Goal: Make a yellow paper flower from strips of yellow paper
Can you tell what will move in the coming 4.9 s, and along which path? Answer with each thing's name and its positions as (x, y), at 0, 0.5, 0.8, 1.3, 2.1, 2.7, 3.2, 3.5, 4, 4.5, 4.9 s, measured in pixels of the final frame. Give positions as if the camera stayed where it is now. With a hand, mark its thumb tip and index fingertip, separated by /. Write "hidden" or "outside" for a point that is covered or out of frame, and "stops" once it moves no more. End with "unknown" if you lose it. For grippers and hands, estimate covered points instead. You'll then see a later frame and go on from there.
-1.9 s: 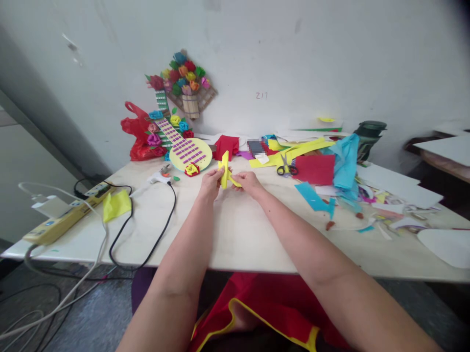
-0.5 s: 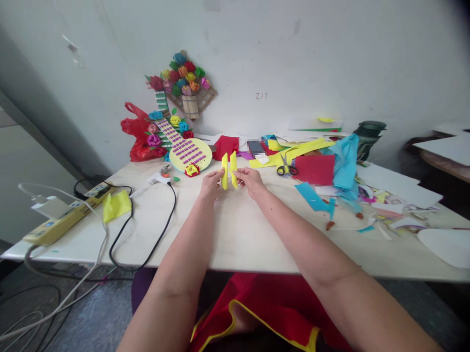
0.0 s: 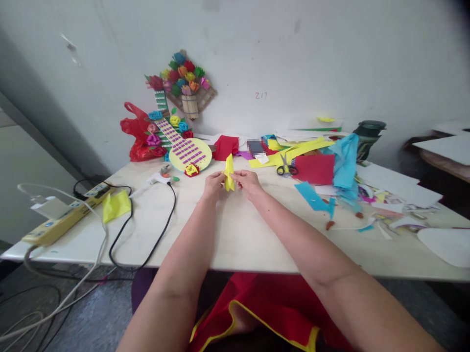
folded yellow paper: (229, 173) (230, 173) (231, 174) (232, 174) (228, 173) (230, 173) (230, 173) (237, 178) stops
left hand: (228, 175)/(228, 176) (230, 175)/(230, 175) (231, 174)/(231, 175) (232, 172)/(232, 176) (228, 173)/(231, 171) (230, 174)/(231, 175) (232, 173)/(232, 175) (237, 177)/(238, 180) (239, 176)/(240, 179) (242, 176)/(239, 177) (242, 179)/(238, 182)
right hand: (229, 173)/(232, 175) (229, 175)/(234, 176) (230, 175)/(235, 176) (231, 175)/(234, 176) (235, 166)/(230, 171) (230, 171)/(227, 172) (233, 170)/(227, 172) (233, 169)/(231, 176) (236, 167)/(233, 172) stops

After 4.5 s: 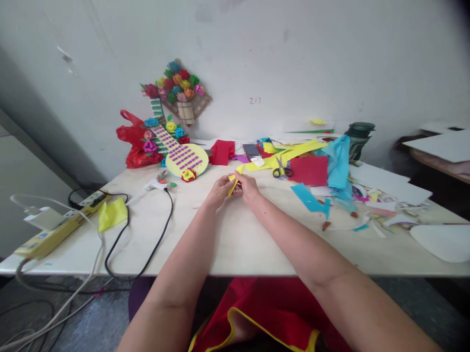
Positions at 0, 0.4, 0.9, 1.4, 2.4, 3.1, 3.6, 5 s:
black-handled scissors: (281, 170) (281, 170) (281, 170) (281, 170) (281, 170) (281, 170) (281, 170) (281, 160)

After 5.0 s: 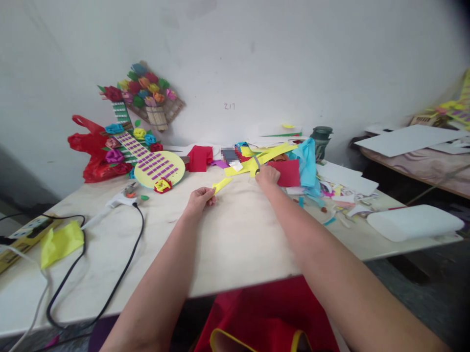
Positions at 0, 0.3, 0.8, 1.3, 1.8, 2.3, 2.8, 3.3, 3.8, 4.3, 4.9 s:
folded yellow paper: (220, 185) (220, 184) (220, 185) (219, 184) (219, 184) (215, 182) (207, 179) (205, 179) (207, 180) (208, 179) (212, 181)
black-handled scissors: (257, 164) (249, 169) (234, 174) stops
bundle of purple string: hidden hidden hidden hidden (269, 170) (267, 168) (253, 162) (259, 173) stops
left hand: (216, 189)/(214, 196) (216, 189)/(213, 196) (216, 189)/(214, 195) (216, 188)/(213, 195) (215, 188)/(213, 194) (212, 187)/(210, 193) (205, 183)/(206, 185) (203, 183)/(205, 183) (205, 184)/(207, 184) (206, 182)/(209, 181) (210, 186)/(212, 183)
right hand: (261, 174)/(261, 171) (255, 174)/(254, 171) (239, 177)/(240, 176) (265, 174)/(261, 170) (270, 177)/(269, 176) (266, 146)/(263, 149) (242, 145)/(242, 151) (225, 176)/(218, 174) (254, 183)/(253, 181) (238, 166)/(237, 168) (215, 182)/(213, 182)

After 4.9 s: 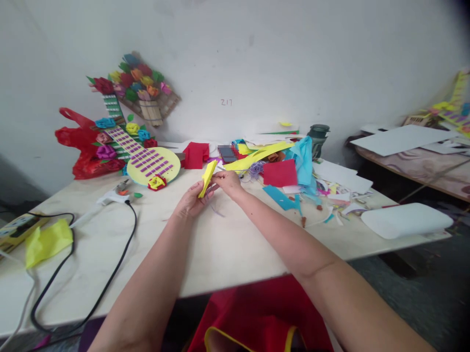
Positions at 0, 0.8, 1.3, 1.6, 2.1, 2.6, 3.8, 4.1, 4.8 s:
folded yellow paper: (207, 179) (192, 169) (173, 167) (181, 168) (184, 169) (190, 170) (203, 179) stops
left hand: (206, 183)/(208, 181) (189, 176)/(188, 180) (172, 173)/(172, 179) (178, 175)/(178, 179) (182, 176)/(181, 181) (187, 177)/(185, 181) (200, 183)/(199, 183) stops
right hand: (211, 179)/(209, 180) (246, 167)/(247, 166) (257, 163)/(260, 162) (257, 158)/(258, 161) (254, 150)/(255, 152) (264, 158)/(262, 164) (222, 183)/(221, 184) (211, 189)/(202, 183) (209, 184)/(207, 186)

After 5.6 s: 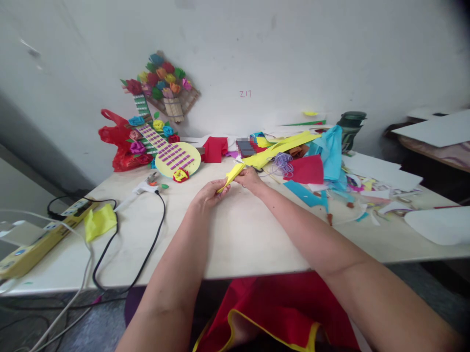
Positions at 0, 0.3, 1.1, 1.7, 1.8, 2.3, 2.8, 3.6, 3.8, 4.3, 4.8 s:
folded yellow paper: (232, 176) (234, 177) (230, 173) (231, 175) (232, 175) (235, 177) (229, 173) (230, 177) (230, 181) (238, 192) (240, 196)
left hand: (227, 181)/(228, 181) (228, 183)/(230, 184) (225, 180)/(226, 180) (227, 182)/(230, 180) (227, 182)/(229, 180) (230, 184)/(233, 183) (225, 181)/(225, 180) (231, 181)/(227, 184) (233, 183)/(229, 186) (237, 194)/(233, 196) (236, 198)/(236, 199)

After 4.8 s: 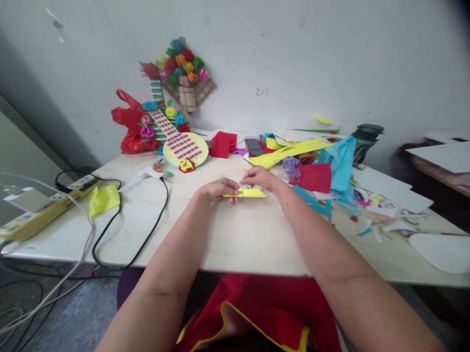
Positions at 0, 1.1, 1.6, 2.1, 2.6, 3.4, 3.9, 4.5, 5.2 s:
folded yellow paper: (245, 194) (233, 169) (235, 171) (235, 172) (236, 175) (232, 173) (231, 173) (231, 175) (233, 181)
left hand: (241, 195)/(240, 196) (230, 174)/(230, 174) (234, 175)/(234, 176) (237, 178)/(233, 177) (239, 180)/(235, 178) (237, 179)/(234, 179) (235, 179)/(232, 180) (233, 180)/(232, 181) (230, 184)/(232, 187)
right hand: (241, 183)/(244, 184) (238, 172)/(235, 172) (236, 170)/(240, 176) (237, 172)/(240, 176) (238, 176)/(241, 179) (237, 176)/(238, 179) (236, 177)/(236, 179) (234, 181)/(235, 185) (236, 176)/(235, 179)

